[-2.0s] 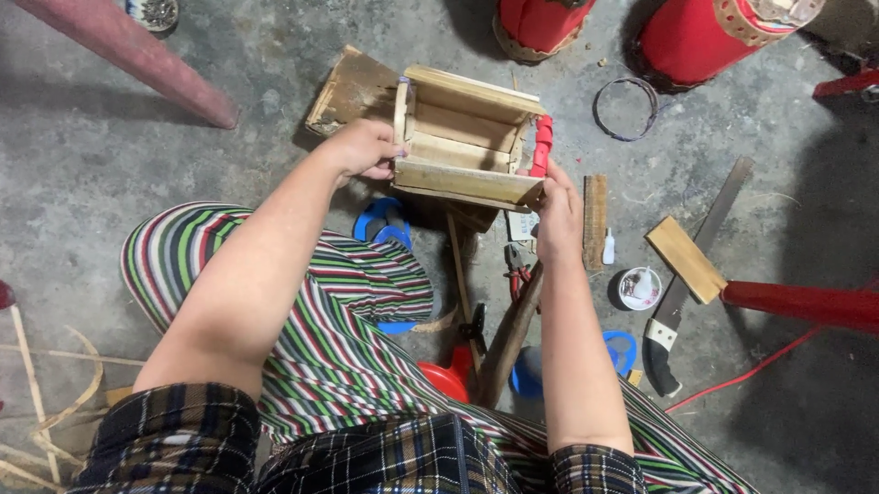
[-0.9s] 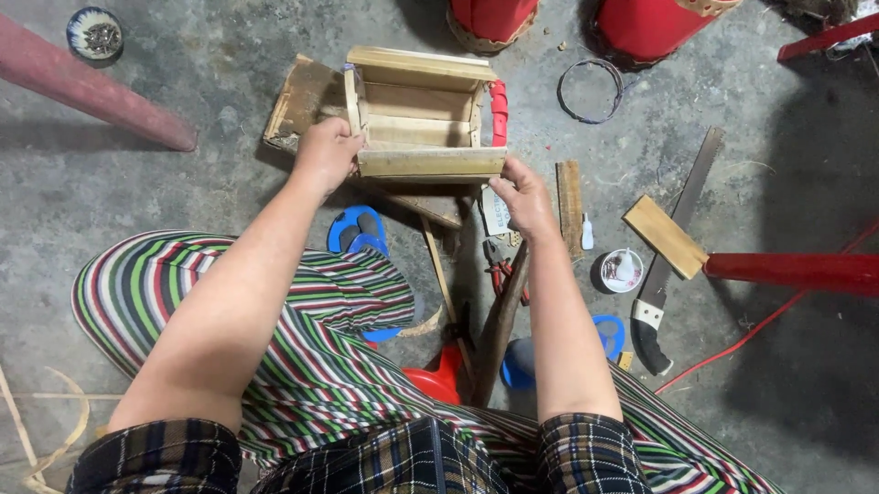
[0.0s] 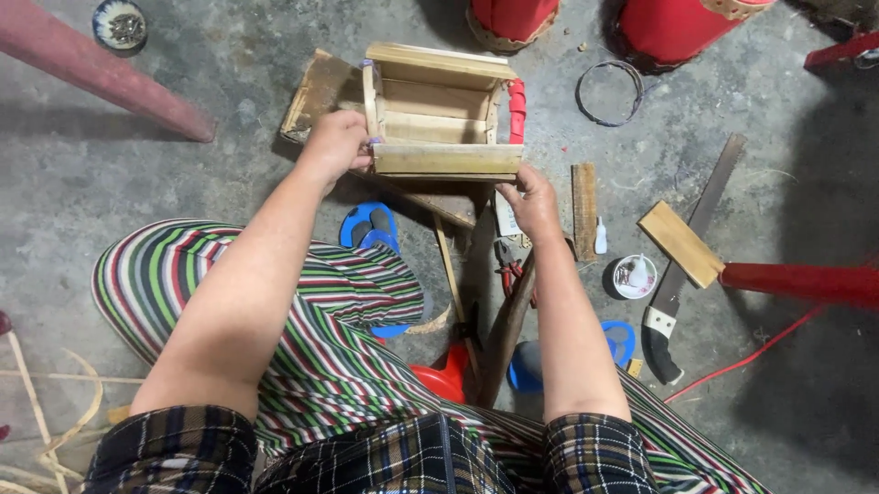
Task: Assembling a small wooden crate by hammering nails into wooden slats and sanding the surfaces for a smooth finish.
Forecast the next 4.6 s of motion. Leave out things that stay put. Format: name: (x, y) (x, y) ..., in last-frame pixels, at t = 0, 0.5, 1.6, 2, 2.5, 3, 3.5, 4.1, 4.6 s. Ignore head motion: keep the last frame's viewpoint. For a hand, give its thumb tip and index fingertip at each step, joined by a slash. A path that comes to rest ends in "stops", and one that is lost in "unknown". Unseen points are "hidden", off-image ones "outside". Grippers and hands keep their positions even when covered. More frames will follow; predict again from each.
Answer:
wooden slat crate with red handle: (442, 114) (456, 94) (462, 88) (456, 103) (446, 116) (439, 118) (433, 121) stops
left hand: (363, 132)/(372, 124) (386, 149)/(376, 127) (393, 135)/(388, 121) (392, 161)/(382, 146) (366, 82)/(352, 57) (368, 67)/(363, 75) (388, 130)/(358, 129) (398, 154)/(361, 148) (384, 131)/(359, 138)
right hand: (494, 184)/(498, 168) (505, 160)/(510, 144) (510, 165)/(516, 153) (499, 175)/(510, 161) (489, 192)/(493, 178) (497, 190)/(498, 167) (509, 149)/(505, 127) (462, 182)/(486, 175) (465, 190)/(469, 193)

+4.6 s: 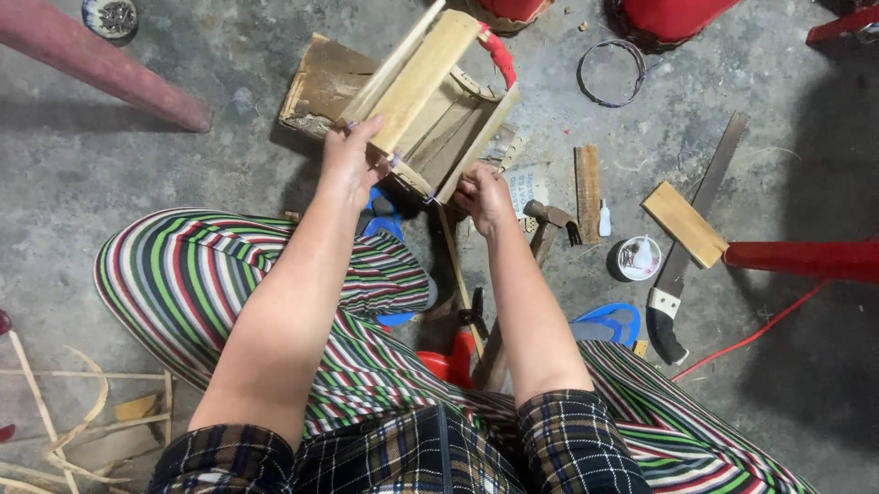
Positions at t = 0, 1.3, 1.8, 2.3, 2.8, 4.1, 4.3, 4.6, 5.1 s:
wooden slat crate with red handle: (430, 103) (401, 94) (402, 94) (404, 91) stops
left hand: (383, 112)/(357, 122) (410, 181)/(413, 176) (409, 181)/(413, 172) (414, 175)/(418, 164) (415, 175)/(418, 163) (420, 172)/(420, 162) (422, 173)/(421, 162) (422, 177)/(422, 167) (422, 181)/(421, 169)
right hand: (466, 174)/(470, 177) (430, 191)/(434, 176) (432, 182)/(429, 181) (423, 182)/(426, 186) (428, 183)/(431, 190) (426, 184)/(431, 182) (435, 183)/(438, 154) (433, 180)/(423, 161) (435, 192)/(426, 173)

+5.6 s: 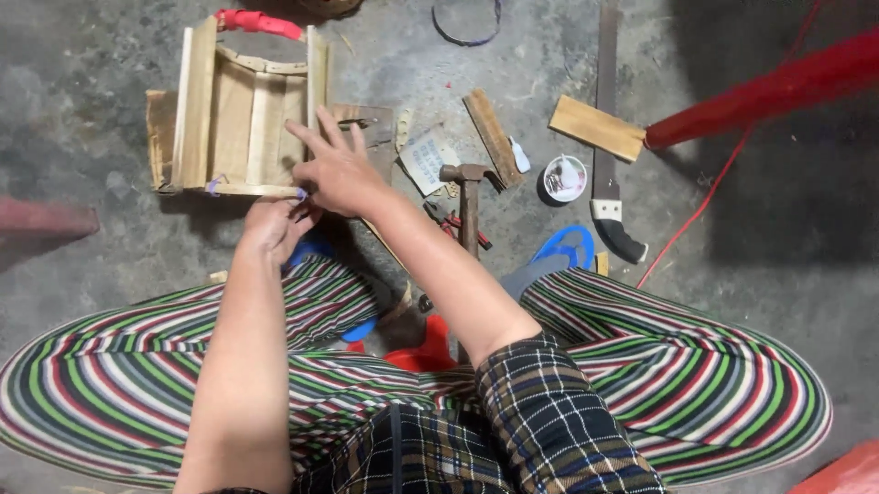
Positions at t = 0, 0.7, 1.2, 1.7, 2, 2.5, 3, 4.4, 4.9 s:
small metal nail: hidden hidden hidden hidden hidden hidden hidden (585, 177) (550, 164)
left hand: (305, 199)/(300, 178) (258, 180)/(256, 180) (329, 226)/(321, 230) (461, 211)/(458, 205) (380, 261)/(387, 226) (371, 304)/(390, 238) (330, 299)/(338, 239) (338, 286)/(336, 233) (241, 178)/(223, 151)
right hand: (319, 204)/(299, 189) (327, 200)/(309, 193) (324, 207)/(298, 170) (495, 197)/(482, 192) (566, 193)/(568, 184) (554, 190)/(556, 187) (571, 182)/(569, 181) (596, 173)/(594, 178) (549, 152)/(557, 147)

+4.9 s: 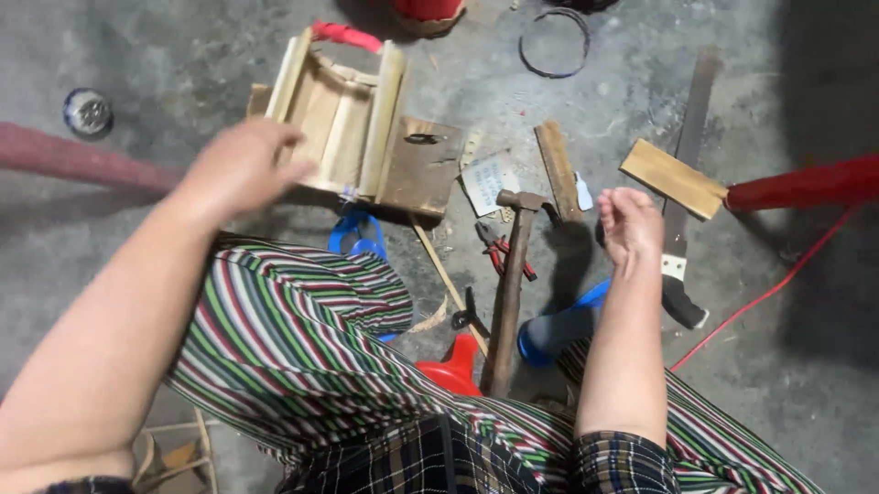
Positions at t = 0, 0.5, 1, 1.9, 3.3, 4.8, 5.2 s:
wooden slat crate with red handle: (334, 114) (334, 114) (334, 114) (352, 117) (385, 117) (404, 118) (411, 122)
small metal nail: (611, 209) (558, 180) (561, 181) hidden hidden hidden hidden
left hand: (312, 172)/(302, 145) (236, 161)/(214, 146) (242, 163)/(223, 150) (299, 143)/(287, 140) (354, 196)/(362, 145) (391, 184)/(413, 168) (393, 205)/(422, 165)
right hand: (613, 195)/(622, 192) (554, 181)/(554, 138) (557, 186)/(563, 142) (425, 224)/(420, 209) (428, 212)/(431, 217) (441, 198)/(438, 203) (441, 199)/(439, 203)

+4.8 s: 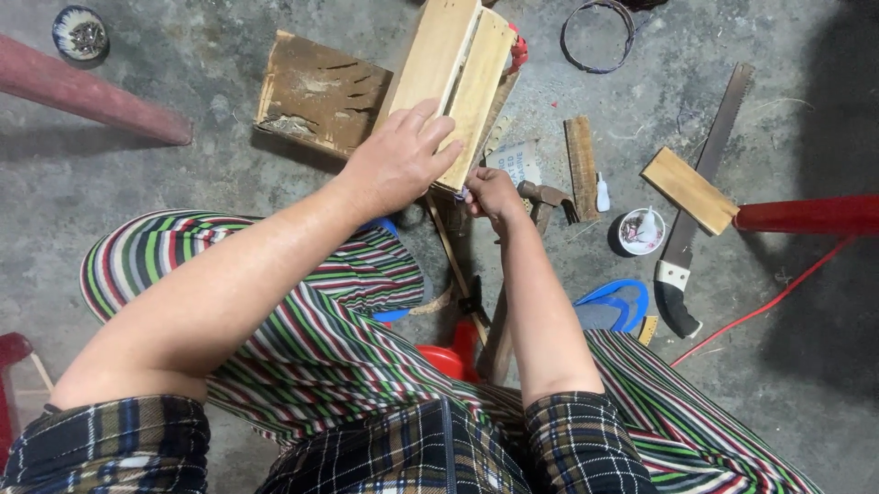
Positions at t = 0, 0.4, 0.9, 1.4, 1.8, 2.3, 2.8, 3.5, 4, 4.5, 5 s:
wooden slat crate with red handle: (450, 89) (456, 95) (463, 98) (484, 104) (482, 106) (484, 108) (476, 116) (418, 127) (421, 121) stops
left hand: (430, 158)/(458, 144) (427, 180)/(468, 141) (429, 187)/(460, 143) (469, 204)/(494, 167) (463, 195)/(491, 157) (481, 154)/(486, 143) (506, 72)/(491, 26) (398, 79)/(343, 82) (397, 66)/(348, 74) (398, 63)/(355, 70) (401, 62)/(356, 66)
right hand: (464, 179)/(460, 183) (463, 180)/(460, 184) (475, 187)/(467, 188) (474, 218)/(475, 223) (449, 200)/(451, 200) (460, 182)/(455, 190) (470, 192)/(464, 186) (474, 156)/(480, 138) (476, 178)/(473, 175) (472, 168)/(470, 162) (470, 171)/(465, 175)

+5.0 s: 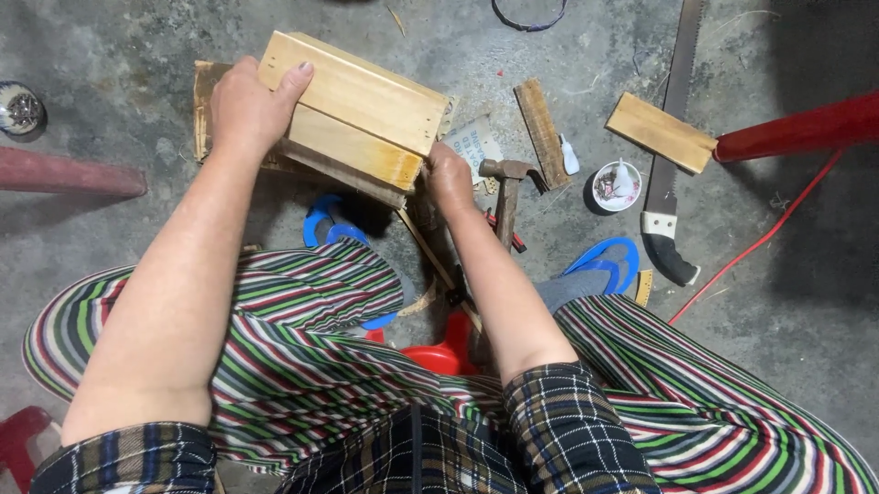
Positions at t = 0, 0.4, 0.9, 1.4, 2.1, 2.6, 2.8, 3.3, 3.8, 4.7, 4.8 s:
right hand: (419, 160)/(415, 166) (428, 146)/(417, 151) (429, 165)/(418, 154) (429, 160)/(432, 163) (429, 139)/(414, 152) (427, 164)/(425, 157) (431, 162)/(433, 169) (416, 158)/(421, 161) (407, 158)/(409, 154) (497, 219)/(522, 210) (491, 219)/(512, 206)

